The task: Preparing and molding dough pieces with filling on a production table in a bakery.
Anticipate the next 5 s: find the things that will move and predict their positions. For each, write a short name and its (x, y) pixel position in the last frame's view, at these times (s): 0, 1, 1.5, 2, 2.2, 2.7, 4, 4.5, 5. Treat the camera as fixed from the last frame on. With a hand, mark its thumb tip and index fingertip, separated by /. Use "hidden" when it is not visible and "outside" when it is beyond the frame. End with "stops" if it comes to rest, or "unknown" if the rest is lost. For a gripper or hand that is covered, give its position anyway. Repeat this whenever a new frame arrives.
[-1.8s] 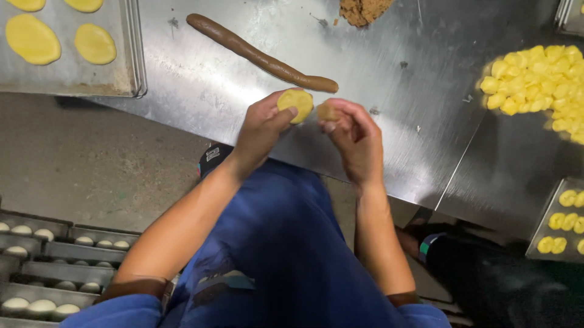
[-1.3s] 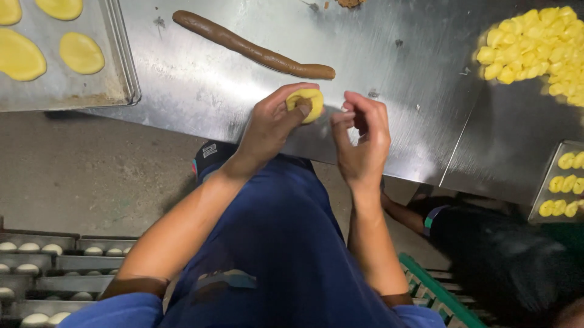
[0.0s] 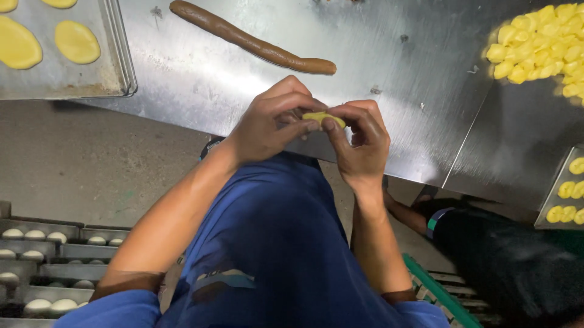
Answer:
yellow dough piece: (323, 119) (313, 112) (311, 104) (303, 102) (301, 101) (289, 101) (355, 122) (340, 114) (366, 15)
left hand: (316, 124)/(321, 111) (303, 109)/(306, 106) (302, 109)/(306, 108) (298, 109)/(300, 110) (297, 110)/(301, 109) (273, 111)/(277, 97) (266, 131)/(273, 124) (203, 126)/(210, 115) (209, 120)/(216, 110)
right hand: (322, 121)/(330, 112) (311, 111)/(314, 111) (306, 116)/(309, 108) (310, 114)/(312, 106) (308, 113)/(307, 105) (313, 69)/(326, 39) (351, 118)/(357, 109) (349, 120)/(363, 110) (408, 97)/(404, 97)

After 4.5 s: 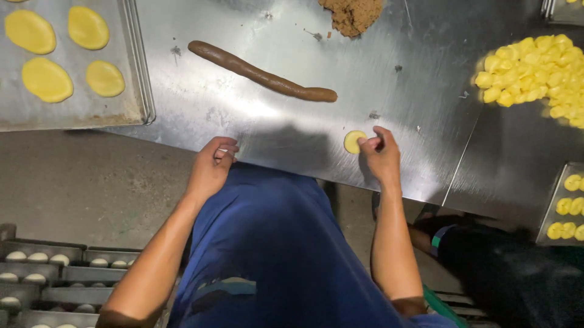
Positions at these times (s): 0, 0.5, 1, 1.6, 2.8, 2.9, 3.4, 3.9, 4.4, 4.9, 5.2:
yellow dough piece: (356, 141) (380, 62) stops
yellow dough piece: hidden hidden (478, 74) (329, 136) (279, 121) (274, 122) (268, 128) (302, 111) (319, 121) (320, 138) (334, 135)
small brown filling piece: hidden hidden hidden hidden hidden hidden (333, 90) (318, 115) (319, 118) (324, 135) (334, 133)
small brown filling piece: hidden hidden hidden hidden hidden hidden (333, 90) (318, 115) (319, 118) (324, 135) (334, 133)
left hand: (228, 153)/(234, 143) (233, 147)/(239, 139) (251, 168)/(258, 157) (319, 147)/(314, 132) (277, 117)/(283, 115) (272, 118)/(279, 115) (266, 125)/(272, 117) (299, 110)/(312, 102) (323, 122)/(326, 101) (323, 133)/(320, 87) (332, 152)/(332, 115)
right hand: (360, 142)/(373, 132) (414, 119)/(410, 120) (485, 68)/(496, 63) (345, 130)/(334, 124) (335, 116)/(340, 97) (337, 103)/(350, 81) (334, 94)/(334, 86) (322, 125)/(329, 103) (337, 128)/(344, 99) (330, 147)/(335, 115) (343, 138)/(348, 129)

